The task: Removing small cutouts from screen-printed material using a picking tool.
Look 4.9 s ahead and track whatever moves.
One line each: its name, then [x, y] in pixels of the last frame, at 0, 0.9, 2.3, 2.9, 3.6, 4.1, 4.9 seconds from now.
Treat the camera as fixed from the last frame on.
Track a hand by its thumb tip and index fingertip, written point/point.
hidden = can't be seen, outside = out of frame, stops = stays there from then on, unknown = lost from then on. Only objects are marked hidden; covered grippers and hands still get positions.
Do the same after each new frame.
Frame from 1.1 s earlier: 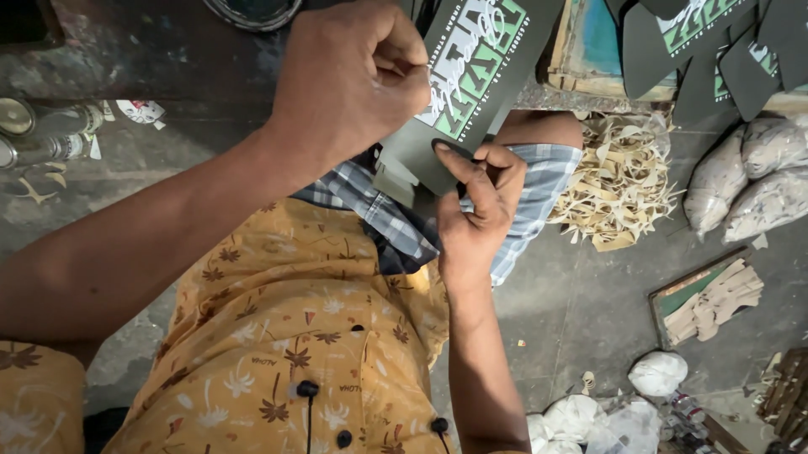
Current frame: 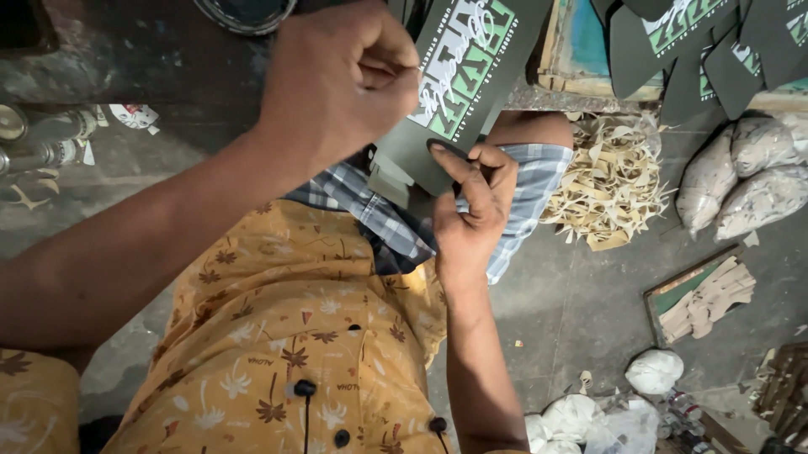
thin metal picking tool: [412, 68] [395, 51] [430, 45] [400, 49] [310, 29] [406, 89] [411, 88]
left hand: [412, 72]/[402, 68] [392, 62]/[401, 44] [431, 41]/[413, 45] [401, 59]/[392, 54] [313, 44]/[313, 33] [405, 92]/[403, 84] [407, 89]/[402, 88]

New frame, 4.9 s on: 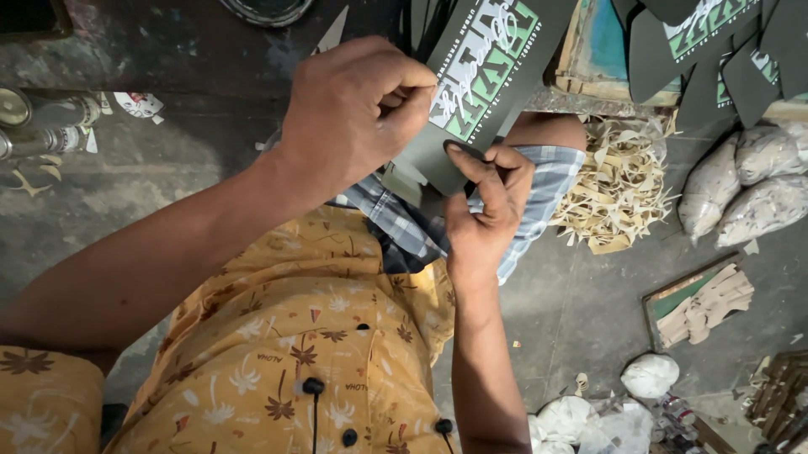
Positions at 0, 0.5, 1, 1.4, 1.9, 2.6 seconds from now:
dark green printed sheet with white and green logo: [482, 71] [482, 71] [482, 71] [482, 71] [474, 67] outside
thin metal picking tool: [433, 86] [433, 85] [431, 85] [431, 85] [398, 75] [265, 60]
left hand: [429, 86]/[425, 85] [429, 88]/[423, 86] [427, 86]/[422, 86] [426, 86]/[421, 85] [383, 81]/[382, 64] [258, 72]/[258, 58]
right hand: [459, 199]/[455, 154] [458, 199]/[454, 155] [458, 199]/[453, 155] [458, 198]/[453, 153] [496, 168]/[514, 134] outside

